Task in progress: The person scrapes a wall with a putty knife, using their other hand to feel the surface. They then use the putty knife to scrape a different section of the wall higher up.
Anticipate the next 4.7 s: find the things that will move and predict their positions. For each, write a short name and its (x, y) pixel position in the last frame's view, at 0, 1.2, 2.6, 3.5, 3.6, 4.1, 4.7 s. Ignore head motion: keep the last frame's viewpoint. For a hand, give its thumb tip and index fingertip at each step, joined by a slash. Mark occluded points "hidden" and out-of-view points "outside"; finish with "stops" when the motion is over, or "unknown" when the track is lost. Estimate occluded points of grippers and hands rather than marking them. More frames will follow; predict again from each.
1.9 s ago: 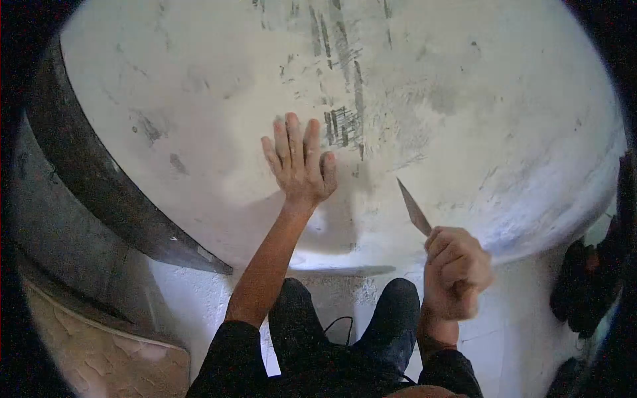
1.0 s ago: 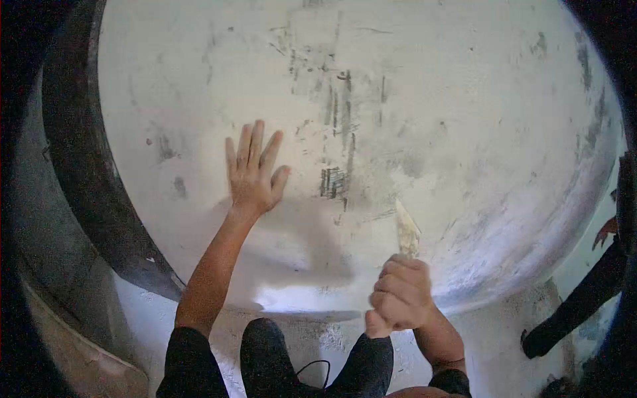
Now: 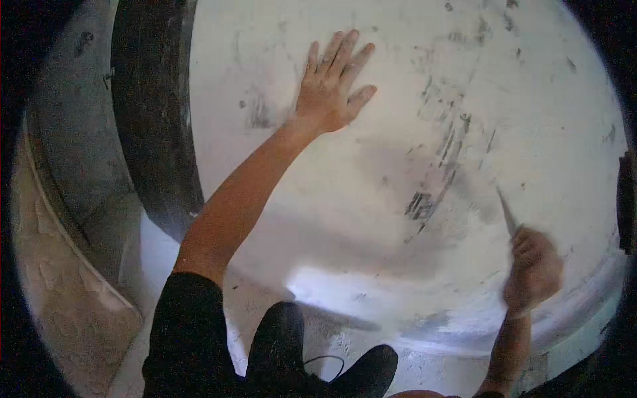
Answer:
metal putty knife with orange handle: (511, 221) (451, 304) (469, 260) (476, 247) (496, 260) (499, 265) (458, 244)
left hand: (371, 89)/(371, 49) (380, 269)/(395, 246) (403, 156)/(412, 119) (329, 334)/(328, 320) (324, 335)/(322, 318) (305, 335)/(307, 325) (301, 335)/(305, 328)
right hand: (526, 263)/(524, 262) (503, 315)/(491, 325) (520, 282)/(503, 293) (539, 278)/(518, 292) (544, 288)/(522, 294) (539, 285)/(518, 293) (509, 268)/(493, 284)

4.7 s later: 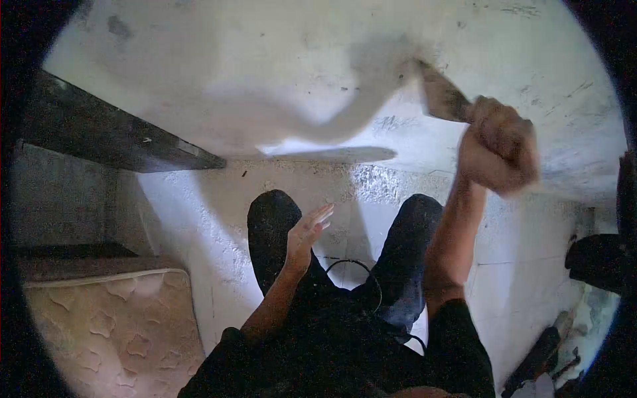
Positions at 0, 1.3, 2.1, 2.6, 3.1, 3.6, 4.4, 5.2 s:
metal putty knife with orange handle: (451, 101) (457, 79) (494, 106) (465, 73) (465, 72) (496, 78) (485, 78) (509, 84)
left hand: (319, 221)/(325, 206) (308, 214)/(318, 199) (349, 191)/(353, 178) (345, 192)/(350, 178) (345, 191)/(352, 180) (338, 187)/(343, 175) (342, 189)/(346, 177) (343, 182)/(337, 165)
right hand: (526, 148)/(506, 162) (494, 98)/(496, 98) (464, 118)/(475, 121) (532, 139)/(516, 105) (539, 95)/(538, 122) (511, 95)/(509, 77) (537, 113)/(538, 108) (542, 123)/(537, 123)

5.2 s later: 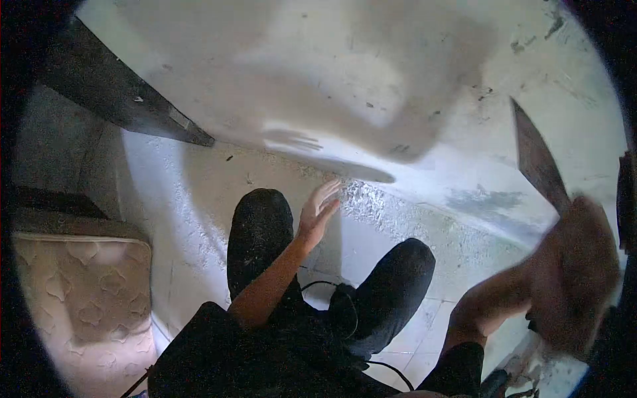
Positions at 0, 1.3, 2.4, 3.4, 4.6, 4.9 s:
metal putty knife with orange handle: (547, 179) (500, 161) (541, 181) (505, 152) (474, 145) (465, 141)
left hand: (339, 202)/(335, 181) (339, 204)/(332, 182) (332, 203)/(330, 184) (326, 200)/(329, 184) (318, 196)/(322, 182) (314, 195)/(319, 180)
right hand: (561, 223)/(557, 223) (545, 235)/(532, 215) (571, 243)/(583, 235) (561, 226)/(562, 234) (520, 159)/(515, 146) (500, 147)/(504, 127)

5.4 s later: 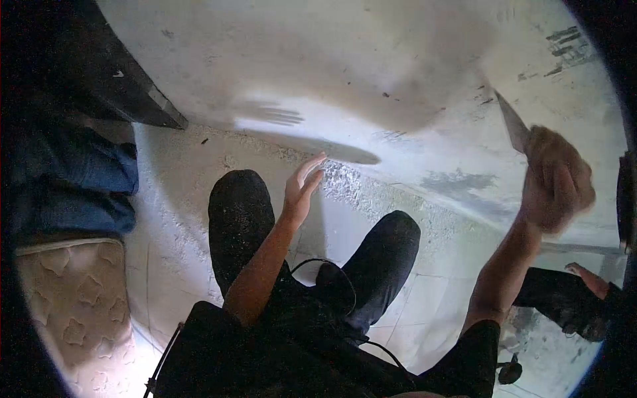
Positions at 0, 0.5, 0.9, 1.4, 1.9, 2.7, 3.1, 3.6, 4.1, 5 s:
metal putty knife with orange handle: (518, 131) (516, 136) (521, 130) (477, 136) (483, 132) (446, 202) (405, 239) (369, 202) (315, 184) (414, 290)
left hand: (321, 171)/(323, 157) (316, 167)/(317, 151) (306, 167)/(309, 152) (302, 167)/(309, 146) (298, 163)/(309, 146) (283, 156)/(314, 149) (267, 162)/(307, 153) (280, 170)/(320, 166) (272, 183)/(313, 175) (308, 3)/(414, 52)
right hand: (547, 161)/(546, 177) (537, 155)/(539, 158) (541, 173)/(533, 185) (521, 179)/(524, 165) (513, 157)/(511, 160) (488, 204)/(477, 220) (429, 241)/(421, 240) (390, 204)/(380, 209) (319, 189)/(316, 199) (409, 309)/(394, 309)

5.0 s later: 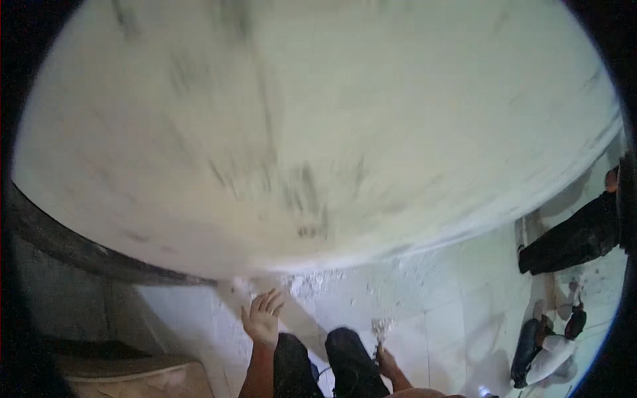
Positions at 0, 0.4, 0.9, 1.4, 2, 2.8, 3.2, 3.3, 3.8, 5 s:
metal putty knife with orange handle: (381, 333) (458, 325) (480, 335) hidden hidden hidden hidden hidden hidden hidden
left hand: (239, 307)/(264, 294) (155, 333)/(215, 310) unknown
right hand: (380, 345)/(374, 348) (461, 338)/(454, 340) (481, 338)/(477, 346) unknown

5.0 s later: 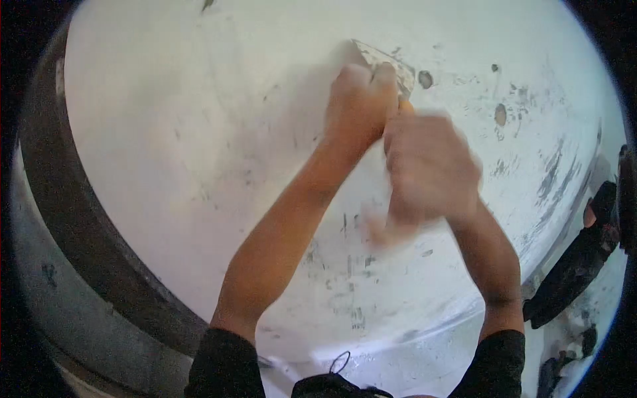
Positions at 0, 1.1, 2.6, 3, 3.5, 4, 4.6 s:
metal putty knife with orange handle: (398, 80) (411, 75) (407, 103) (389, 102) (381, 86) (390, 96) (392, 66)
left hand: (388, 69)/(377, 96) (395, 69)/(382, 83) (317, 252)/(305, 205) (321, 232)/(304, 203) (330, 219)/(308, 200) (339, 225)/(317, 207) (322, 213)/(308, 203)
right hand: (357, 204)/(394, 189) (420, 168)/(436, 175) (376, 191)/(402, 193) (361, 191)/(363, 180) (343, 183)/(371, 180) (358, 167)/(368, 158) (359, 197)/(353, 182)

